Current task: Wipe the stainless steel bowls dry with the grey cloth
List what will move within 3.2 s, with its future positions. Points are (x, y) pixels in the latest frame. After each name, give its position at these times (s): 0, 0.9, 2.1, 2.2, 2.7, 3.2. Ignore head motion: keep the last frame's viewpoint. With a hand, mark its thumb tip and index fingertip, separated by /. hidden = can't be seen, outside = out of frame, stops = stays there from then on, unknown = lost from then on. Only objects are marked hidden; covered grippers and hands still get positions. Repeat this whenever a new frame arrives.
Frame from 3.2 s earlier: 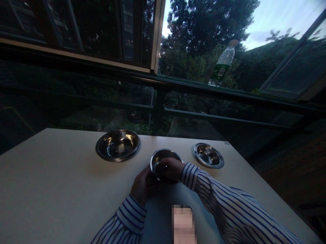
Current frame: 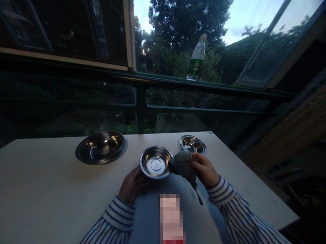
small stainless steel bowl: (156, 163) (156, 163) (162, 156) (163, 156) stops
grey cloth: (184, 167) (192, 183) stops
left hand: (142, 167)/(146, 166) (141, 167)/(144, 165) (150, 162)/(151, 160) (154, 168)/(153, 162) (147, 157)/(149, 160) (152, 154)/(155, 156)
right hand: (188, 161)/(187, 158) (200, 177)/(196, 172) (173, 156)/(173, 157) (173, 155)/(173, 156) (179, 161)/(179, 161) (181, 158)/(176, 152)

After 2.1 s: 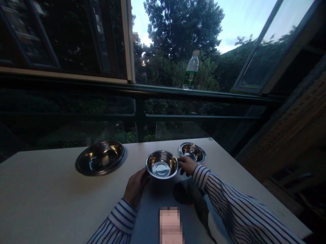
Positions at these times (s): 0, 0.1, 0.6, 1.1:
left hand: (149, 172)/(150, 170) (153, 179)/(153, 172) (146, 167)/(149, 169) (151, 163)/(154, 165)
right hand: (173, 164)/(173, 165) (173, 164)/(173, 164) (179, 169)/(179, 170) (181, 167)/(176, 160)

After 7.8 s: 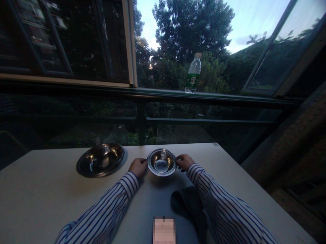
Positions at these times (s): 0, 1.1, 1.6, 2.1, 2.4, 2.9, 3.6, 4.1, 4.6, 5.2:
small stainless steel bowl: (162, 163) hidden (193, 157) stops
grey cloth: (190, 205) (190, 205) (190, 205) (190, 205) (190, 205) (188, 202) (190, 194) stops
smartphone with lit screen: (164, 232) (164, 232) (164, 232) (164, 232) (164, 232) (164, 232) outside outside outside (157, 231)

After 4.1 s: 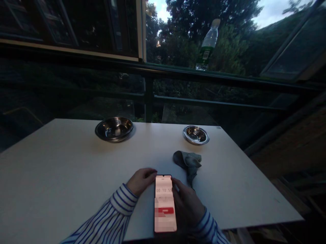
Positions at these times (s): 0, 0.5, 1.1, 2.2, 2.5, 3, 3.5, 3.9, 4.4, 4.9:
medium stainless steel bowl: (115, 129) (115, 129) (115, 129) (116, 131) (117, 131) (116, 130) (107, 120) (119, 117) (148, 132) (158, 144)
smartphone with lit screen: (165, 203) (161, 200) (159, 183) stops
left hand: (158, 174)/(159, 175) (153, 174)/(156, 174) (128, 154)/(130, 156) (97, 131)/(101, 133) (97, 131)/(102, 133) (95, 128)/(99, 129) (86, 119)/(89, 121) (99, 120)/(101, 119) (131, 130)/(134, 130) (145, 139)/(147, 141)
right hand: (172, 188)/(165, 179) (168, 185)/(160, 176) (169, 164)/(167, 161) (134, 126)/(136, 125) (134, 125)/(136, 123) (133, 121)/(135, 121) (128, 114)/(132, 117) (141, 114)/(146, 116) (166, 126)/(169, 128) (172, 140)/(172, 139)

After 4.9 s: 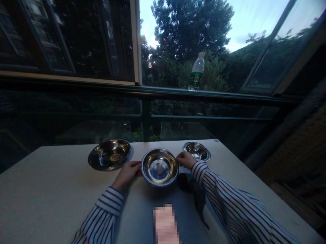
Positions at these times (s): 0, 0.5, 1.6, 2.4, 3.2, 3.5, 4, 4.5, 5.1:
grey cloth: (194, 188) (195, 186) (175, 155) (171, 147) (172, 147) (170, 148) (159, 145) stops
medium stainless steel bowl: (160, 167) (163, 169) (164, 173) stops
left hand: (146, 164)/(147, 165) (149, 165)/(150, 167) (166, 145)/(165, 144) (174, 161)/(165, 141) (161, 147)/(152, 136) (160, 150)/(161, 146) (144, 128)/(141, 128) (138, 123)/(136, 131) (140, 128)/(138, 133)
right hand: (173, 160)/(173, 158) (192, 176)/(190, 173) (185, 149)/(185, 137) (173, 146)/(168, 142) (175, 139)/(172, 137) (170, 138)/(167, 135) (178, 147)/(172, 145) (180, 143)/(180, 145) (185, 142)/(180, 142)

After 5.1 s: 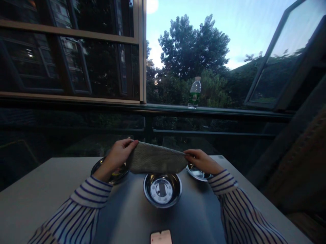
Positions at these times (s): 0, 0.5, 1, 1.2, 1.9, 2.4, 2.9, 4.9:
grey cloth: (157, 159) (159, 172) (157, 163) (156, 167) (163, 187) (176, 166) (172, 193) (160, 202)
left hand: (141, 143)/(140, 148) (141, 152)/(141, 159) (156, 160)/(154, 160) (152, 160)/(151, 157) (158, 174)/(159, 173) (146, 177)/(146, 180) (147, 185)/(148, 177) (143, 188)/(148, 192)
right hand: (185, 158)/(180, 158) (181, 157)/(179, 161) (159, 170)/(152, 164) (165, 175)/(154, 168) (166, 174)/(165, 171) (180, 173)/(175, 161) (169, 219)/(161, 201) (158, 225)/(151, 207)

